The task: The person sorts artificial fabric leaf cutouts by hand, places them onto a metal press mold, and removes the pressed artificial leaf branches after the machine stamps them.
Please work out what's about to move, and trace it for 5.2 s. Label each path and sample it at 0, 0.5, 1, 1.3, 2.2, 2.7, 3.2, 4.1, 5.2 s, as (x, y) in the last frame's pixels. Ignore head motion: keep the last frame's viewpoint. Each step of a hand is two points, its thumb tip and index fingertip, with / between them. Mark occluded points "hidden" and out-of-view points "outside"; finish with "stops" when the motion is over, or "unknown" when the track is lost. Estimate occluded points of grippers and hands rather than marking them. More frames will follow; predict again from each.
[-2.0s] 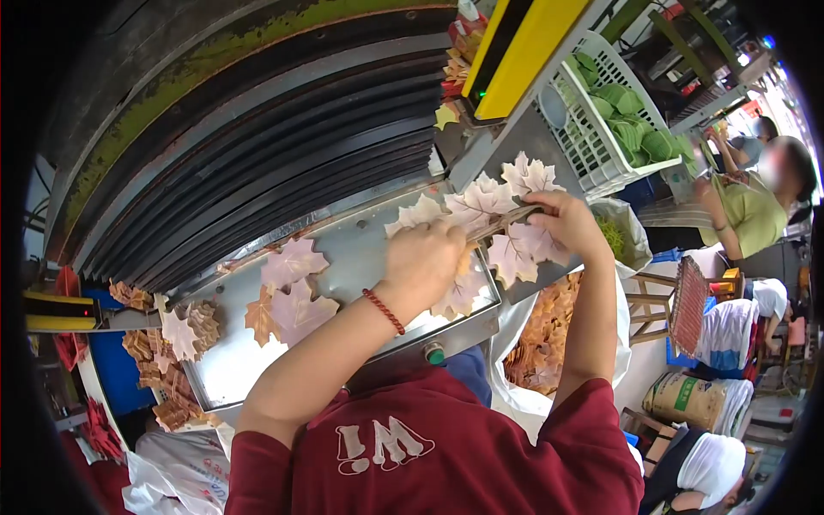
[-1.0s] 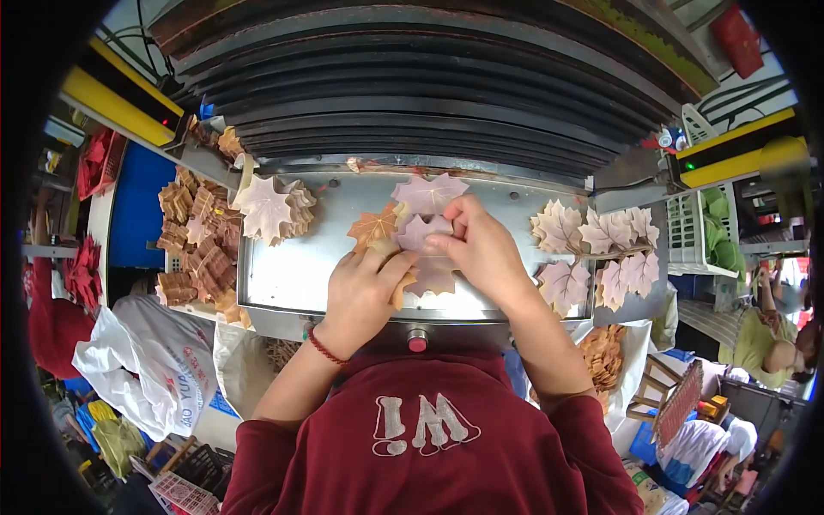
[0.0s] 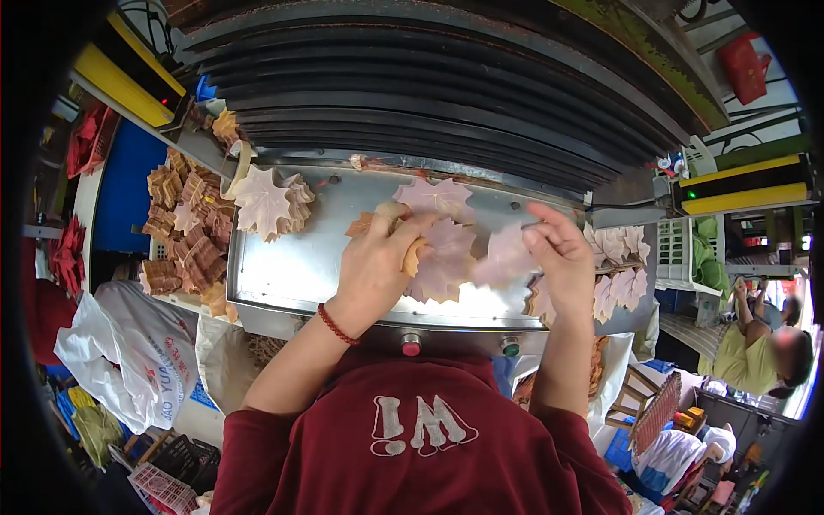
pair of pink fabric leaves: (505, 257) (452, 242) (522, 56) outside stops
pink fabric leaf: hidden hidden (442, 256) (441, 243) (452, 143) (517, 37) (499, 34) (513, 43) (513, 43)
stack of pale fabric leaves: hidden hidden hidden hidden hidden (344, 103) (388, 144) outside outside
pale fabric leaf: hidden hidden hidden hidden hidden hidden (382, 156) (365, 0) hidden
left hand: (426, 249)/(426, 225) (428, 236)/(425, 211) (419, 251)/(422, 237) (421, 243)/(429, 212) (421, 137)/(406, 131) (384, 84)/(389, 80) (403, 122)/(413, 95) outside outside
right hand: (519, 239)/(521, 208) (470, 232)/(474, 237) (558, 40)/(560, 41) outside outside (518, 15)/(530, 11) (511, 43)/(517, 28) outside outside

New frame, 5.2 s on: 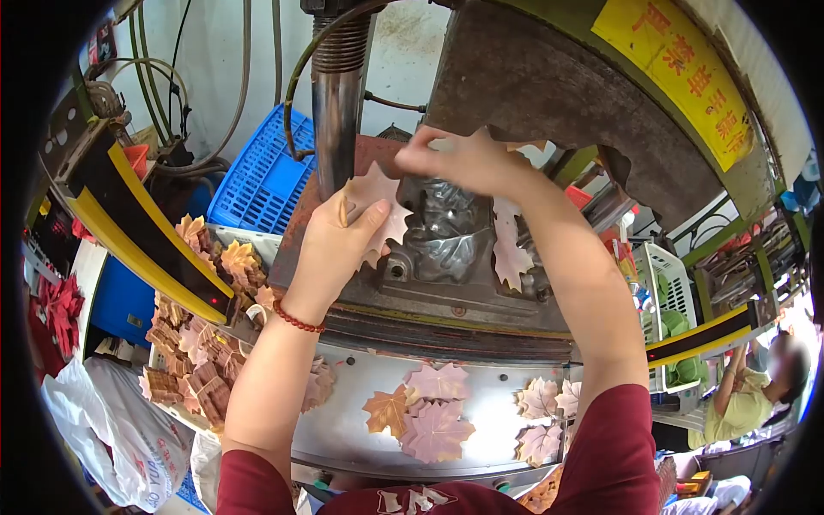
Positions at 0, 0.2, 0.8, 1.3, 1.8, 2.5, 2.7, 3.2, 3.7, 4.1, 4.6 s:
pink maple leaf branch: hidden hidden hidden hidden hidden (580, 185) (591, 350) (423, 467) (425, 467) (428, 468) (511, 494)
stack of pale fabric leaves: (376, 212) (362, 238) (367, 266) (361, 256) hidden hidden hidden hidden hidden hidden hidden
pale fabric leaf: (377, 203) (411, 172) (432, 178) (448, 183) (448, 183) (448, 183) (448, 183) (448, 183) hidden hidden hidden
pale fabric leaf: hidden hidden (408, 234) (444, 238) (444, 238) (444, 238) (444, 238) (444, 238) hidden hidden hidden
left hand: (385, 203)/(385, 198) (378, 204)/(380, 205) (380, 240)/(377, 247) (399, 239)/(391, 239) (457, 183)/(449, 184) (592, 229)/(573, 225) (518, 472)/(542, 453) (375, 478)/(377, 470) (375, 474)/(376, 467) (376, 475)/(377, 469) outside
right hand: (415, 157)/(427, 155) (430, 169)/(441, 163) (434, 224)/(447, 211) (540, 110)/(531, 113) (547, 172)/(539, 175) (538, 145)/(522, 131) (573, 231)/(564, 195) (480, 477)/(487, 469) (481, 474)/(493, 467) (481, 474)/(491, 467) (535, 503)/(550, 476)

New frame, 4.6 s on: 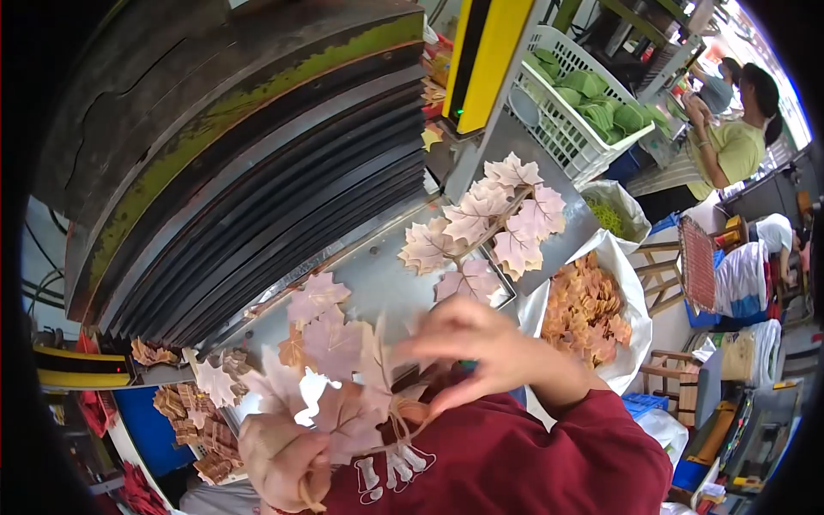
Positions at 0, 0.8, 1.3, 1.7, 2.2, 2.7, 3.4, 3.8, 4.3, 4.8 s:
pink maple leaf branch: (354, 393) (502, 212) (496, 231) (435, 271) stops
pair of pink fabric leaves: hidden hidden hidden hidden (325, 331) (331, 330) (349, 312) (293, 253) (235, 95) (224, 93)
left hand: (310, 438)/(309, 434) (467, 249)/(461, 243) (464, 262)/(459, 249) (320, 317)/(316, 311) (325, 361)/(306, 356) (315, 353)/(293, 333) (302, 345)/(292, 332) (295, 361)/(284, 334) (296, 357)/(300, 334) (244, 301)/(241, 296)
right hand: (436, 385)/(412, 345) (548, 180)/(539, 167) (536, 213)/(526, 199) (462, 263)/(449, 241) (323, 324)/(326, 307) (343, 305)/(325, 298) (356, 289)/(349, 284) (304, 214)/(285, 212) (226, 81)/(218, 78) (215, 75)/(214, 65)

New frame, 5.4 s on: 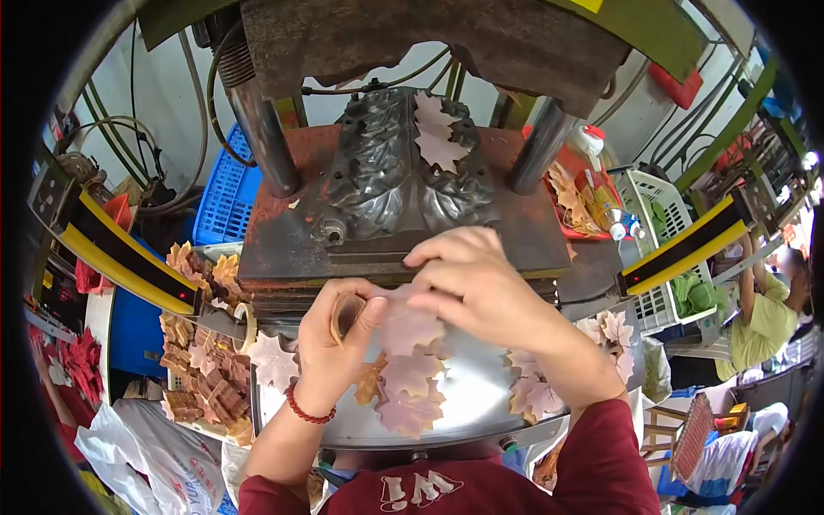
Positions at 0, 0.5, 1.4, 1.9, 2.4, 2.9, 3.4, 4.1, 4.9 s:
stack of pale fabric leaves: (345, 315) (338, 327) (300, 217) (285, 223) (293, 245) (319, 258) (263, 290) (290, 239) hidden
pink fabric leaf: (409, 319) (447, 201) (443, 205) (443, 205) (443, 205) (442, 206) (441, 206) (448, 204) (448, 204)
pale fabric leaf: hidden hidden (313, 216) (381, 111) stops
pale fabric leaf: hidden hidden hidden (287, 215) (361, 145) (377, 146) stops
pale fabric leaf: hidden hidden hidden hidden (301, 248) (330, 256) (377, 197) stops
left hand: (378, 299)/(370, 291) (343, 308)/(347, 284) (306, 219)/(314, 226) (285, 219)/(296, 212) (285, 213)/(300, 217) (315, 231)/(319, 239) (260, 256)/(268, 260) (339, 229)/(350, 238) (374, 67)/(387, 71)
right hand: (422, 288)/(433, 271) (455, 207)/(459, 179) (334, 144)/(344, 136) (395, 84)/(398, 57) (357, 134)/(374, 130) (315, 218)/(328, 204) (440, 183)/(446, 167) (406, 55)/(396, 57) (416, 112)/(416, 110)

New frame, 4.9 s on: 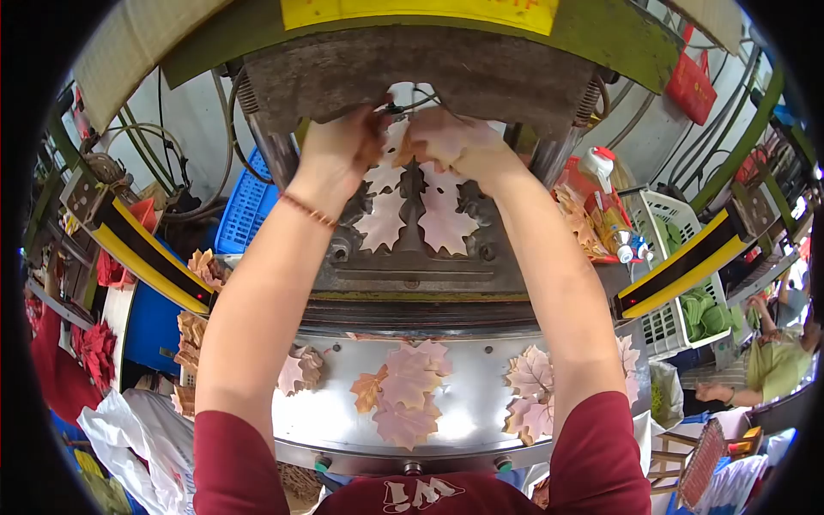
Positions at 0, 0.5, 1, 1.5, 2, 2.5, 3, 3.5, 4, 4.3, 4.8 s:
pink maple leaf branch: (438, 129) (462, 210) (415, 446) (407, 442) (410, 442) (472, 463) (592, 386) (571, 383) (565, 387) stops
pair of pink fabric leaves: hidden hidden hidden hidden hidden hidden hidden hidden hidden (408, 359) (455, 424)
left hand: (375, 98)/(387, 101) (468, 262)/(460, 254) (356, 456)/(354, 450) (361, 448)/(358, 443) (361, 447)/(358, 442) (446, 502)/(450, 499) (565, 399)/(566, 391) (550, 401)/(551, 388) (438, 452)/(443, 442) (397, 428)/(401, 411) (388, 410)/(381, 386)
right hand: (412, 140)/(414, 138) (429, 132)/(431, 127) (485, 444)/(490, 441) (473, 450)/(480, 447) (472, 450)/(479, 446) (507, 485)/(526, 452) (639, 384)/(644, 373) (618, 378)/(620, 358) (458, 401)/(462, 372) (419, 366)/(434, 341) (466, 429)/(467, 412)

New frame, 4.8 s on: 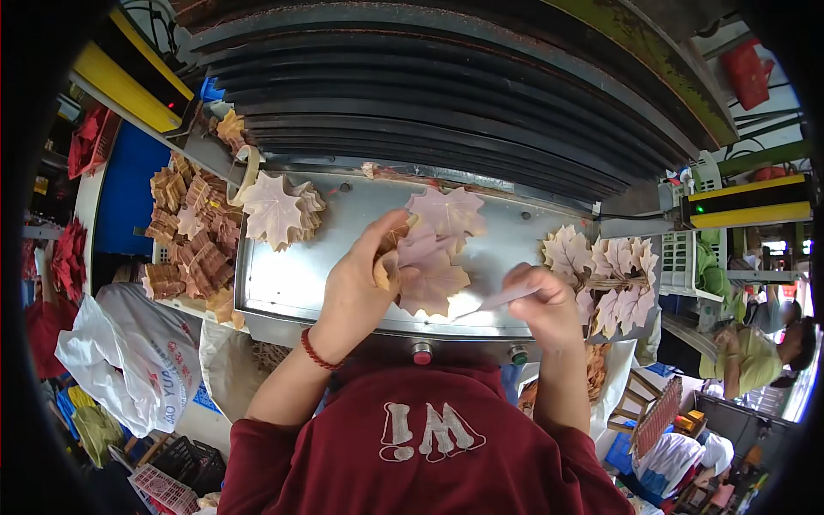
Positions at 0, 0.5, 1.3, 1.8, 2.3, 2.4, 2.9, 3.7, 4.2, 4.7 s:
stack of pale fabric leaves: hidden hidden hidden hidden hidden hidden (542, 48) outside outside outside
pair of pink fabric leaves: (500, 297) (462, 264) (462, 220) outside outside outside stops
pink fabric leaf: hidden hidden (443, 230) (462, 123) (485, 117) (504, 120) (513, 89) (525, 48) stops
left hand: (411, 271)/(407, 238) (433, 268)/(416, 255) (439, 260)/(422, 239) (453, 113)/(445, 78) (464, 134)/(495, 106) (479, 134)/(518, 104) (523, 29)/(548, 18) outside outside outside
right hand: (509, 306)/(513, 285) (479, 259)/(482, 244) (500, 240)/(497, 215) outside outside outside (576, 8)/outside outside outside outside

